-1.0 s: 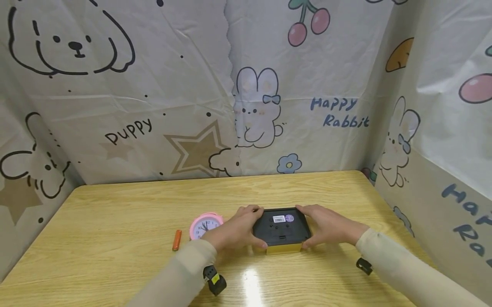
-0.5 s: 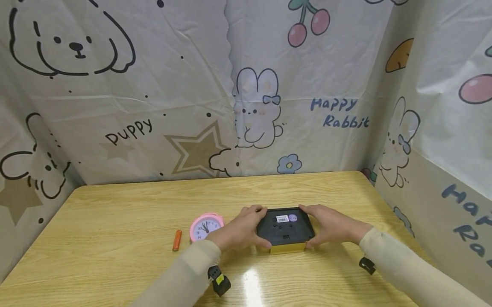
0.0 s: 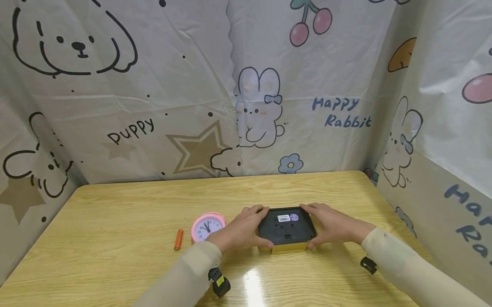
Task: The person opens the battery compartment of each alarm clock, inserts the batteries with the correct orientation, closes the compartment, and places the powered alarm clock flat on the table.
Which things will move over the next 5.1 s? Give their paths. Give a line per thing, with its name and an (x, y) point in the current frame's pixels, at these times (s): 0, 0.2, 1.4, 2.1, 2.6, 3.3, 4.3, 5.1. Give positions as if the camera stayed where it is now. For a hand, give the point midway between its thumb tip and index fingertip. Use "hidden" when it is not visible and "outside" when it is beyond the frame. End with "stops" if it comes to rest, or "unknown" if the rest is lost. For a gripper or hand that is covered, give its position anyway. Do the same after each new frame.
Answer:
left hand: (267, 222) (267, 222) (254, 219) (235, 221) (222, 225) (218, 227) stops
right hand: (295, 222) (295, 220) (276, 221) (263, 224) (255, 227) (247, 230) (243, 231) (242, 232)

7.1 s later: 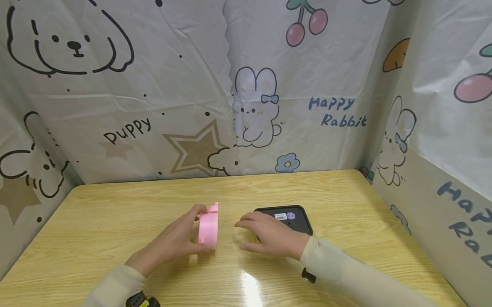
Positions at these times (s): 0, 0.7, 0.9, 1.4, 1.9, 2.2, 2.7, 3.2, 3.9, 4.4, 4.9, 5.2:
pink round alarm clock: (208, 229) (207, 230) (207, 230) (207, 230) (209, 230) (212, 231) (215, 232) (215, 232) (218, 234) stops
left hand: (206, 228) (205, 229) (205, 227) (211, 227) (212, 231) (213, 229) (212, 231) (212, 230) (216, 234) (220, 233) stops

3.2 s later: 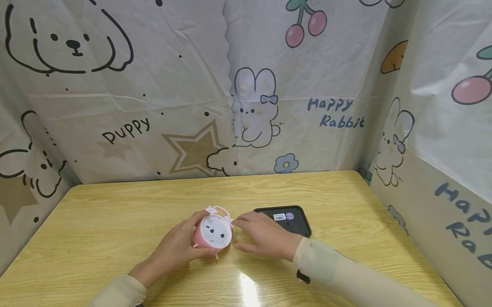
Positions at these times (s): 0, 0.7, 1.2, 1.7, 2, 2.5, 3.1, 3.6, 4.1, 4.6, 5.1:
left hand: (211, 230) (214, 234) (219, 233) (220, 234) (220, 233) (217, 232) stops
right hand: (229, 231) (228, 231) (229, 230) (229, 231) (228, 231) (227, 230) (226, 230) (225, 229) (221, 231) (215, 236) (220, 238)

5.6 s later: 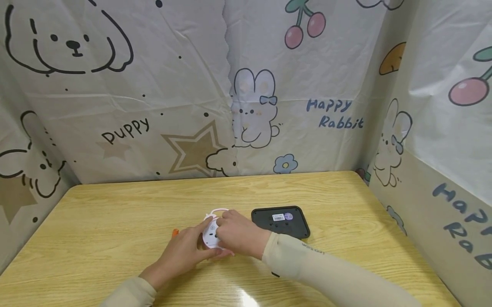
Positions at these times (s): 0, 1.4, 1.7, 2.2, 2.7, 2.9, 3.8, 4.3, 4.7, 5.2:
white battery cover: (214, 241) hidden hidden (219, 234) (225, 239) (227, 245) (240, 272) stops
right hand: (217, 237) (220, 234) (220, 232) (226, 230) (231, 236) (232, 241) (244, 259) (246, 267) stops

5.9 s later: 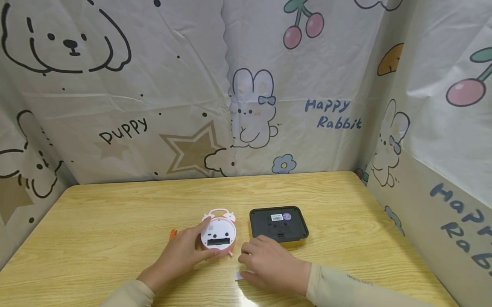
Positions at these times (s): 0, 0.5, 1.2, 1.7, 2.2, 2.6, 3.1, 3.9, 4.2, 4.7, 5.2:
left hand: (212, 230) (212, 230) (212, 230) (212, 230) (212, 231) (213, 231) (210, 228) (178, 221) (172, 231) (172, 238) (171, 238)
right hand: (237, 265) (233, 245) (226, 229) (224, 227) (223, 229) (223, 229) (225, 235) (223, 230) (223, 230) (223, 233) (226, 238)

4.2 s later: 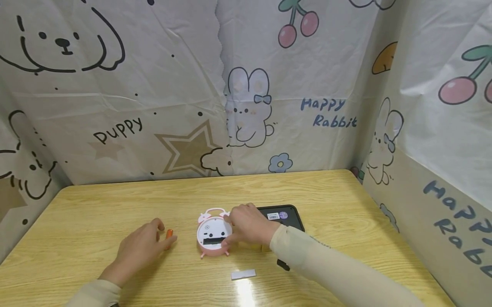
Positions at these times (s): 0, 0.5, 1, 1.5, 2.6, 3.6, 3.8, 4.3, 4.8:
orange battery: (168, 237) (169, 237) (170, 235) (173, 228) (196, 232) (211, 239) (211, 239) (214, 240) (216, 241)
left hand: (168, 231) (168, 238) (167, 238) (170, 230) (197, 231) (207, 236) stops
right hand: (219, 229) (220, 232) (223, 237) (221, 234) (225, 239) (222, 235) (223, 236) (220, 231) (220, 230)

